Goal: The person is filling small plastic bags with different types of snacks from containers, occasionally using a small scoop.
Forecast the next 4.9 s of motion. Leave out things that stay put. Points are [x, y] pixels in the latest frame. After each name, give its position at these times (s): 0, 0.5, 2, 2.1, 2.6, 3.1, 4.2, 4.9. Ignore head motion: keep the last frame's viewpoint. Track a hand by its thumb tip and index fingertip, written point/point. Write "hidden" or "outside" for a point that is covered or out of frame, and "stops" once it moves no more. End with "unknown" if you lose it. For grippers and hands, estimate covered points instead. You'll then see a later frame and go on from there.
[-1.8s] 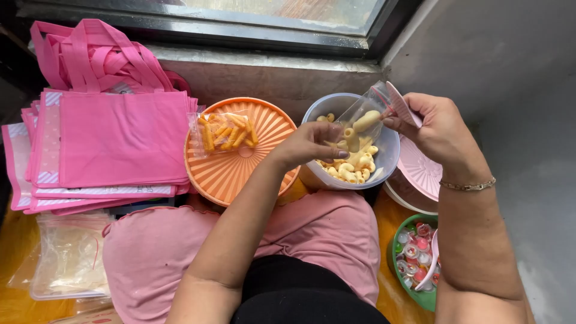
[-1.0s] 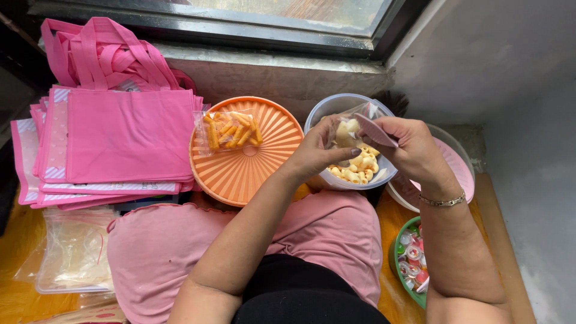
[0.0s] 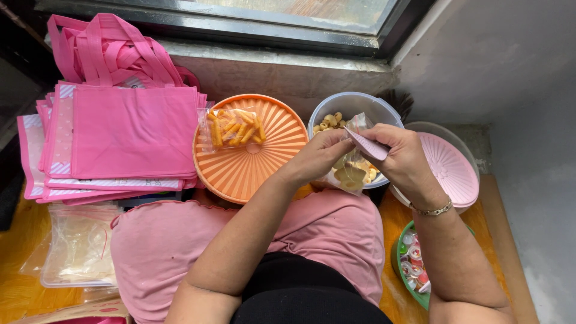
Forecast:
pink plastic scoop: [370, 146] [384, 134] [389, 111] [371, 120] [346, 133] [376, 153] [419, 98] [404, 73]
clear zip bag of pale macaroni-shaped snacks: [352, 160] [352, 155] [327, 156] [319, 154] [297, 153] [302, 156] [356, 128] [364, 123]
left hand: [357, 138]/[365, 143] [349, 140]/[354, 151] [339, 174]/[320, 137] [339, 171]/[313, 131] [317, 159]/[297, 125] [320, 164]/[300, 130] [367, 136]/[348, 117] [381, 131]/[359, 105]
right hand: [350, 147]/[350, 145] [364, 141]/[368, 141] [370, 126]/[373, 124] [381, 106]/[376, 139] [356, 125]/[352, 133] [345, 164]/[346, 165] [435, 89]/[419, 95] [423, 83]/[422, 72]

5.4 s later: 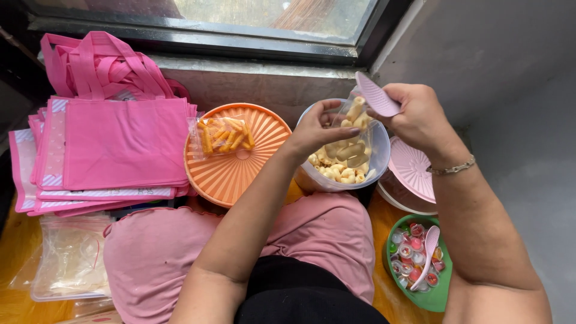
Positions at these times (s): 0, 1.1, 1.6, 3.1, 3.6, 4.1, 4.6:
pink plastic scoop: [380, 97] [378, 116] [362, 128] [362, 127] [353, 152] [345, 164] [341, 165]
clear zip bag of pale macaroni-shaped snacks: [351, 131] [336, 126] [319, 127] [317, 150] [318, 159] [325, 168] [316, 169]
left hand: [356, 133]/[339, 103] [332, 140]/[333, 108] [321, 137]/[316, 117] [287, 157]/[316, 137] [332, 170]/[337, 160] [335, 174]/[339, 160] [329, 180]/[333, 161]
right hand: [362, 109]/[373, 109] [361, 117]/[365, 117] [347, 134]/[353, 129] [342, 140]/[338, 136] [331, 158]/[330, 152] [339, 172]/[341, 156] [339, 167]/[333, 159]

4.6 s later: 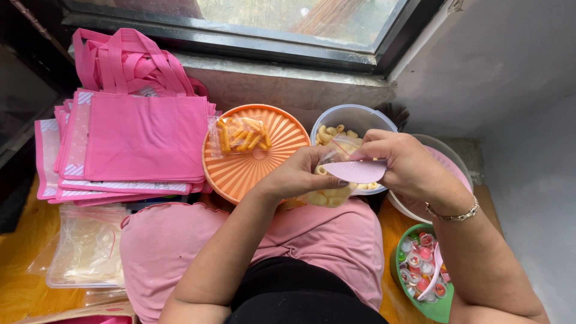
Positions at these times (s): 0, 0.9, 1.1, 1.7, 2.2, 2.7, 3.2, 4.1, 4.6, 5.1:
pink plastic scoop: [360, 171] [386, 141] [352, 150] [351, 153] [382, 134] [395, 108] [385, 102] [371, 125] [388, 117] [373, 136]
clear zip bag of pale macaroni-shaped snacks: [335, 174] [308, 152] [307, 150] [303, 148] [323, 147] [358, 147] [353, 144] [358, 147] [364, 148] [355, 149]
left hand: [348, 185]/[351, 166] [321, 157]/[311, 130] [316, 148]/[311, 127] [318, 147]/[303, 120] [338, 156]/[327, 121] [376, 153]/[368, 125] [372, 150]/[367, 123] [377, 145]/[379, 130] [371, 162]/[373, 145] [372, 159]/[371, 144]
right hand: [358, 173]/[353, 165] [352, 135]/[356, 139] [350, 151]/[348, 155] [359, 156]/[351, 154] [391, 135]/[382, 134] [406, 108]/[396, 106] [390, 105]/[390, 106] [361, 139]/[368, 127] [377, 122]/[386, 124] [365, 145]/[370, 138]

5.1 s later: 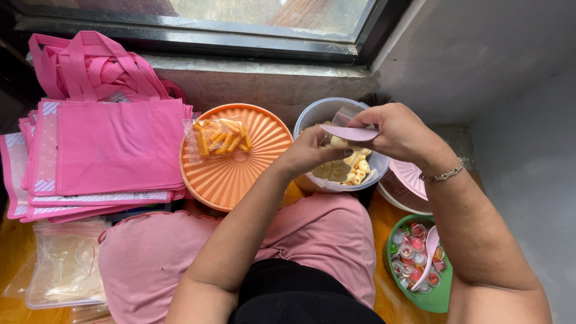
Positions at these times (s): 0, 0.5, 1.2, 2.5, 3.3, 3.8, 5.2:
pink plastic scoop: [354, 133] [355, 136] [344, 150] [346, 146] [342, 159] [339, 169] [344, 148]
clear zip bag of pale macaroni-shaped snacks: [337, 148] [331, 152] [327, 162] [320, 159] [319, 168] [319, 172] [315, 154]
left hand: [354, 157]/[353, 140] [344, 154]/[338, 133] [340, 151]/[341, 133] [338, 154]/[340, 135] [334, 177]/[337, 153] [337, 173]/[344, 148] [334, 165]/[305, 141]
right hand: [346, 143]/[351, 135] [350, 142]/[353, 132] [355, 148]/[349, 143] [349, 157]/[345, 144] [352, 160]/[345, 155] [345, 171]/[342, 163] [330, 158]/[335, 134]

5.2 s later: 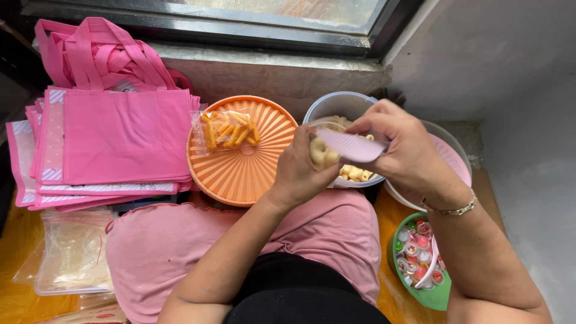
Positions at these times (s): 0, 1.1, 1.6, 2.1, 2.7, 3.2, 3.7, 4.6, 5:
pink plastic scoop: [356, 147] [347, 156] [347, 144] [392, 128] [389, 115] [376, 120] [393, 92] [375, 123] [359, 130]
clear zip bag of pale macaroni-shaped snacks: [325, 151] [302, 142] [302, 139] [333, 138] [346, 144] [344, 145] [348, 134] [310, 142] [289, 145]
left hand: [344, 163]/[315, 137] [316, 151]/[287, 127] [317, 147]/[287, 126] [341, 149]/[326, 122] [352, 159]/[340, 131] [351, 163]/[339, 132] [359, 153]/[339, 115] [328, 152]/[310, 126] [308, 146]/[289, 123]
right hand: [341, 156]/[347, 131] [347, 152]/[344, 156] [356, 146]/[349, 144] [409, 129]/[393, 127] [403, 114]/[390, 117] [390, 121]/[380, 115] [402, 113]/[406, 87] [364, 138]/[369, 133] [367, 136]/[367, 133]

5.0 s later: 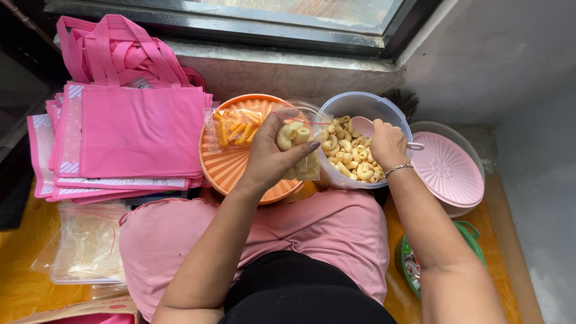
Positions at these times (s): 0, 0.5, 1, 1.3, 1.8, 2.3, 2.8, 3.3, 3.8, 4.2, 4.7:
pink plastic scoop: [369, 129] [353, 145] [380, 135] [416, 109] [410, 102] [424, 84] [401, 113] [399, 130] [391, 134] [388, 140] [414, 110]
clear zip bag of pale macaroni-shaped snacks: [301, 142] [307, 142] [326, 136] [354, 138] [367, 137] [366, 128] [365, 136] [357, 146] [355, 152] [349, 160] [341, 154]
left hand: [320, 144]/[301, 120] [328, 150]/[312, 122] [343, 151]/[320, 124] [366, 149]/[351, 129] [384, 152]/[365, 126] [372, 140]/[371, 122] [384, 151]/[386, 116] [376, 156]/[375, 121] [374, 155]/[375, 121] [376, 151]/[379, 132] [353, 133]/[354, 121]
right hand: [377, 135]/[378, 132] [357, 153]/[349, 150] [394, 139]/[382, 134] [436, 108]/[418, 106] [426, 99]/[411, 95] [446, 88]/[433, 74] [387, 133]/[398, 113] [415, 134]/[405, 128] [418, 137]/[409, 138] [412, 142]/[405, 145] [392, 121]/[404, 115]

